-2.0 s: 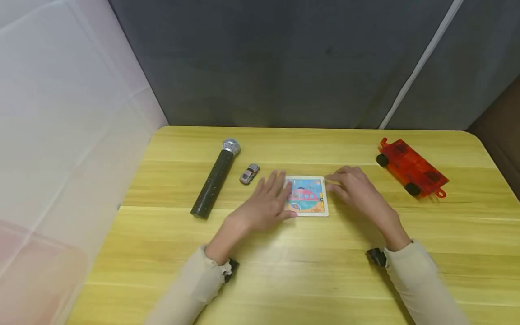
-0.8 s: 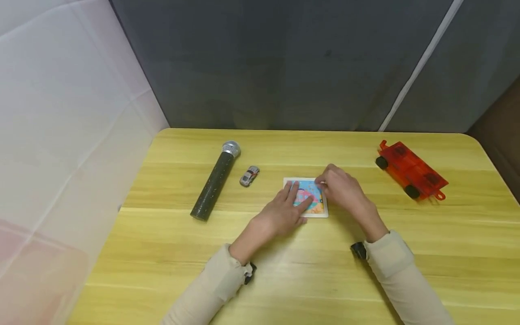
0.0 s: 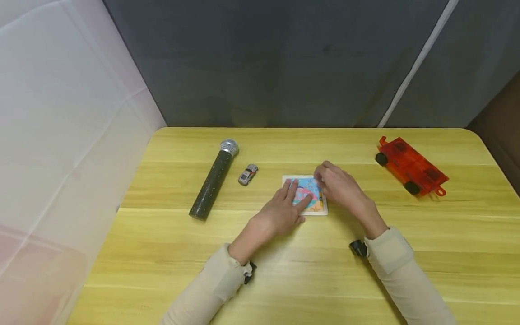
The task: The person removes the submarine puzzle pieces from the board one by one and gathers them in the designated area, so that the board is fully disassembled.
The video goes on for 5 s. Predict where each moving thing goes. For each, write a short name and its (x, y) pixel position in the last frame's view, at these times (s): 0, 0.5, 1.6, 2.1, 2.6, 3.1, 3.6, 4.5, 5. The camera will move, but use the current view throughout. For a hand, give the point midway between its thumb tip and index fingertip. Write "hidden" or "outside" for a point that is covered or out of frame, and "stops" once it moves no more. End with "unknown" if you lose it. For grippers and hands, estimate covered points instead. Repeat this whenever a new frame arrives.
light blue corner puzzle piece: (315, 183) (315, 183) (364, 192) stops
blue edge puzzle piece: (305, 182) (305, 182) (305, 182) (305, 182) (305, 183) (307, 183) (347, 187) stops
right hand: (306, 181) (305, 181) (347, 185) (300, 185) (297, 184) (296, 182) (337, 185) (285, 184) (284, 182)

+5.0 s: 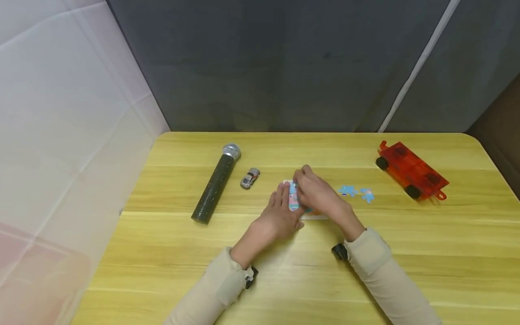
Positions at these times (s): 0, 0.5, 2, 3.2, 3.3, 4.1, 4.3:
blue patterned corner puzzle piece: (293, 188) (294, 190) (331, 187) hidden hidden (330, 189) (330, 189)
pink and blue edge puzzle piece with dark spot: (318, 200) (318, 200) (318, 200) (319, 199) (317, 200) (386, 198) (386, 196)
right hand: (285, 186) (283, 187) (318, 183) (303, 197) (304, 196) (372, 195) (376, 192)

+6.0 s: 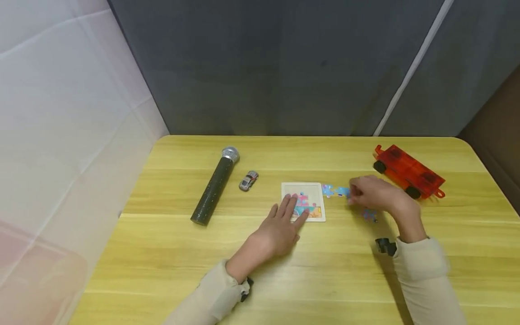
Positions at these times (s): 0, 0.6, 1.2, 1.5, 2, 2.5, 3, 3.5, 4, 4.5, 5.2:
pink puzzle piece: (303, 200) (303, 200) (310, 198) (335, 208) (348, 211) stops
pink and blue edge puzzle piece: (293, 199) (293, 199) (293, 199) (293, 199) (293, 199) (293, 199) (291, 200) (293, 197) (328, 207) (336, 207) hidden
right hand: (328, 200) (290, 196) (298, 191) (320, 199) (335, 201) unknown

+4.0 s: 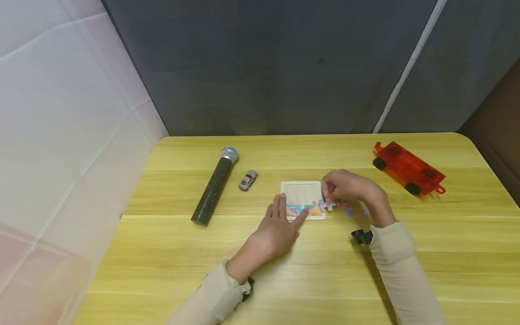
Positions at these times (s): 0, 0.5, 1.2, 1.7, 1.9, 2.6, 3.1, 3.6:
orange corner puzzle piece: (315, 211) (315, 211) (315, 212) (314, 211) (324, 213) (379, 230) stops
right hand: (312, 197) (325, 199) (299, 208) (300, 206) (312, 208) (366, 220) (311, 209) (292, 207)

